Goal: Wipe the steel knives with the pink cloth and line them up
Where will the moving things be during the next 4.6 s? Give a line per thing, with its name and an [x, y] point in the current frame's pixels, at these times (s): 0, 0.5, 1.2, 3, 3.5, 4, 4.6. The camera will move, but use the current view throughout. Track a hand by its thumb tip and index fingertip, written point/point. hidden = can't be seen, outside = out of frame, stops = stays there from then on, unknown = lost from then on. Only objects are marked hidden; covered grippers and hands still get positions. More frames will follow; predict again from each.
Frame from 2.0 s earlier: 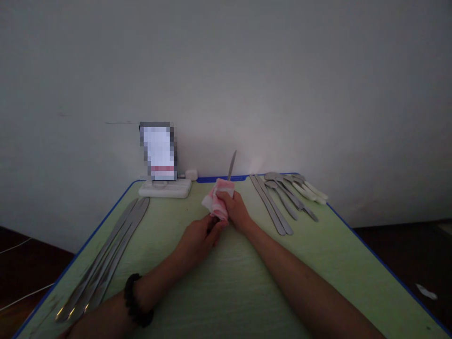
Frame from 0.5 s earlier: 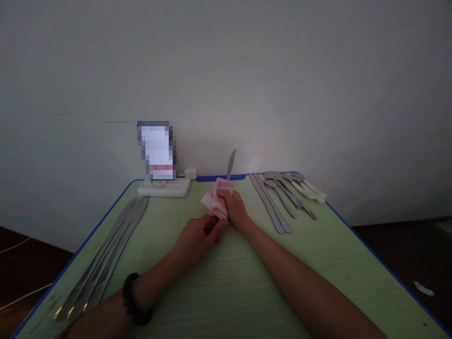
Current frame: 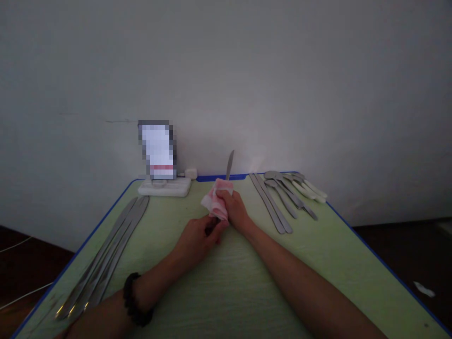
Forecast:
steel table knife: [222, 194] [222, 194] [221, 194] [224, 217] [219, 212] [225, 218] [221, 217]
pink and white cloth: [217, 199] [217, 199] [217, 198] hidden [218, 195] [231, 190] [223, 193]
left hand: [226, 220]/[220, 236] [225, 219]/[220, 235] [224, 218]/[220, 231] [221, 237]/[212, 246] [221, 232]/[214, 243] [220, 240]/[210, 251] [219, 235]/[211, 247]

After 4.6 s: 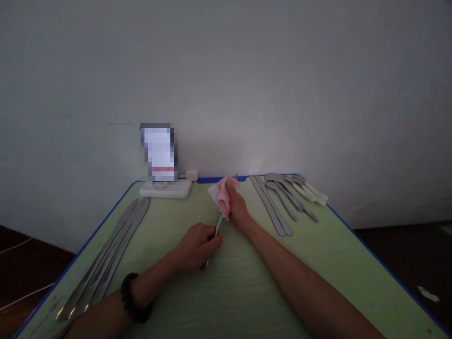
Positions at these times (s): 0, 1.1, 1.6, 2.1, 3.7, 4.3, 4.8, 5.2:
steel table knife: [221, 218] [224, 212] [225, 211] [223, 212] [228, 216] [220, 204] [225, 205] [220, 197]
pink and white cloth: [223, 194] [235, 189] [237, 192] [228, 195] [235, 191] [224, 193] [221, 194] [219, 195]
left hand: [220, 237]/[211, 248] [226, 222]/[227, 235] [222, 219]/[222, 231] [221, 218]/[219, 231] [225, 223]/[233, 223] [217, 209]/[221, 223] [219, 212]/[224, 230] [215, 207]/[214, 229]
right hand: [229, 180]/[220, 200] [241, 178]/[236, 181] [243, 176]/[231, 181] [235, 178]/[224, 183] [240, 175]/[229, 178] [228, 179]/[219, 187] unknown

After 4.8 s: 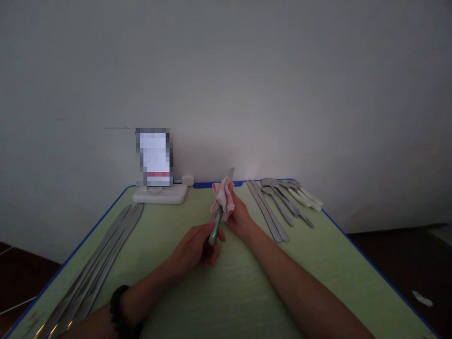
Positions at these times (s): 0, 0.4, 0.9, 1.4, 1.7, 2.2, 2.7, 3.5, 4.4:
steel table knife: [220, 212] [216, 204] [219, 212] [214, 210] [215, 209] [216, 210] [218, 210] [220, 212] [219, 208]
left hand: [215, 219]/[219, 237] [210, 214]/[209, 237] [221, 229]/[224, 240] [221, 227]/[220, 244] [219, 224]/[218, 242] [221, 226]/[220, 241] [224, 230]/[218, 257] [221, 232]/[216, 259] [223, 229]/[216, 260]

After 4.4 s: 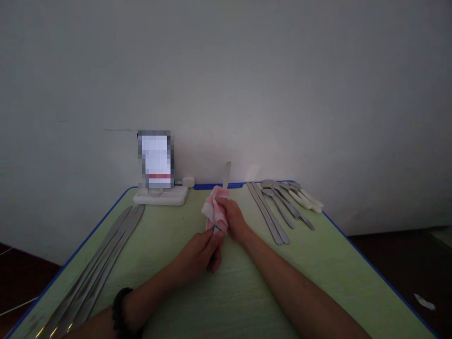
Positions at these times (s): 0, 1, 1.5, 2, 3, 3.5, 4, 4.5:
steel table knife: [220, 209] [222, 214] [225, 205] [222, 204] [221, 207] [224, 209] [224, 220] [220, 220]
pink and white cloth: [215, 208] [224, 204] [228, 203] hidden hidden [217, 209] [223, 204] [217, 206]
left hand: [224, 230]/[217, 260] [218, 224]/[223, 246] [213, 219]/[218, 244] [222, 227]/[216, 254] [226, 232]/[216, 260] [225, 227]/[214, 255] [223, 244]/[213, 263] [222, 226]/[218, 248]
right hand: [217, 196]/[216, 207] [228, 200]/[224, 195] [231, 191]/[222, 192] unknown

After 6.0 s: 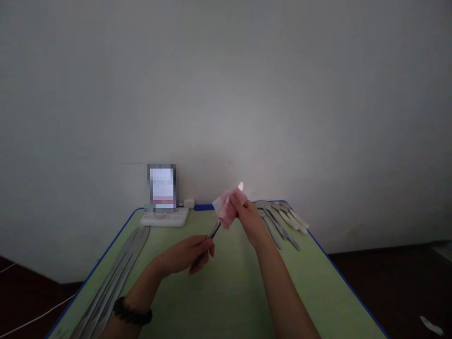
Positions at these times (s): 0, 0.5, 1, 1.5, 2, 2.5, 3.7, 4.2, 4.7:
steel table knife: [219, 224] [211, 213] [205, 204] [207, 207] [213, 207] [210, 207] [215, 202] [210, 209] [211, 206]
pink and white cloth: [221, 213] [224, 199] [201, 208] [203, 204] [235, 187] [209, 199] [212, 200] [233, 190] [212, 200]
left hand: [216, 239]/[212, 255] [198, 223]/[187, 240] [184, 216]/[184, 234] [195, 223]/[192, 231] [186, 228]/[183, 241] [196, 230]/[196, 240] [205, 218]/[198, 240] [179, 234]/[166, 252] [196, 224]/[186, 240]

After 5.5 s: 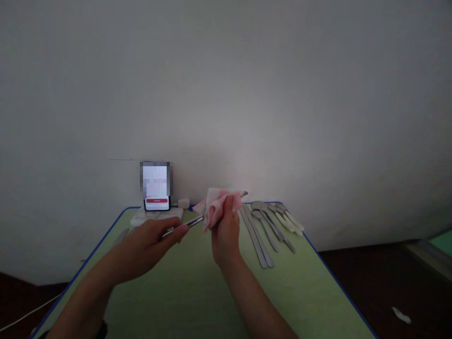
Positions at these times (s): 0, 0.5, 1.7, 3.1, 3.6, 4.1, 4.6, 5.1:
steel table knife: [202, 218] [206, 217] [204, 217] [212, 217] [204, 217] [223, 219] [221, 206] [218, 205]
pink and white cloth: [218, 205] [230, 200] [220, 204] [231, 200] [215, 208] [245, 199] [216, 208] [214, 210]
left hand: [187, 227]/[178, 243] [185, 235]/[172, 251] [196, 226]/[184, 242] [202, 228]/[190, 249] [200, 228]/[182, 252] [192, 245]/[187, 255] [203, 230]/[201, 242] [204, 225]/[200, 237]
right hand: [230, 195]/[217, 209] [241, 188]/[230, 202] [234, 193]/[218, 210] [243, 190]/[230, 203] [223, 192]/[212, 211] [255, 184]/[242, 191] [225, 196]/[208, 211] [223, 196]/[208, 203]

